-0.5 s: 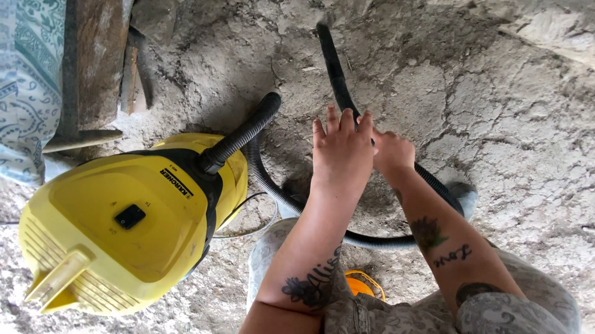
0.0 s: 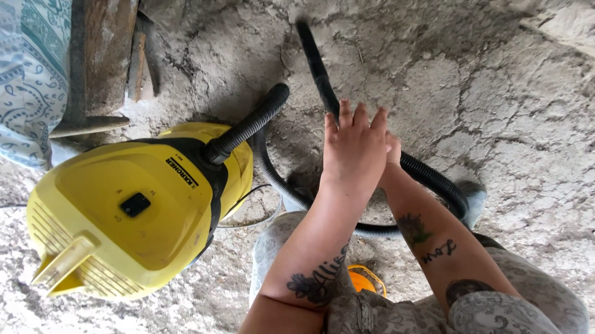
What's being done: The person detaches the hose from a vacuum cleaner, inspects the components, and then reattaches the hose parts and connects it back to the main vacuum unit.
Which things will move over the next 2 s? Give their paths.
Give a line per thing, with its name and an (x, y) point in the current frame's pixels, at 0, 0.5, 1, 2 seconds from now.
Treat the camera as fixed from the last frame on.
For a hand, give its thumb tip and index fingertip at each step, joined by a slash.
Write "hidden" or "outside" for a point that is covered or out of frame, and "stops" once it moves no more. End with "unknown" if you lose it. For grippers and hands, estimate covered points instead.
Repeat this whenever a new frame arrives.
black vacuum hose with nozzle: (416, 168) (417, 168) (417, 177) (415, 214)
left hand: (381, 143)/(379, 107) (379, 142)/(383, 107) (392, 145)/(388, 108) (383, 186)/(396, 155)
right hand: (354, 152)/(360, 132) (354, 145)/(359, 125) (346, 158)/(355, 136) (351, 183)/(360, 166)

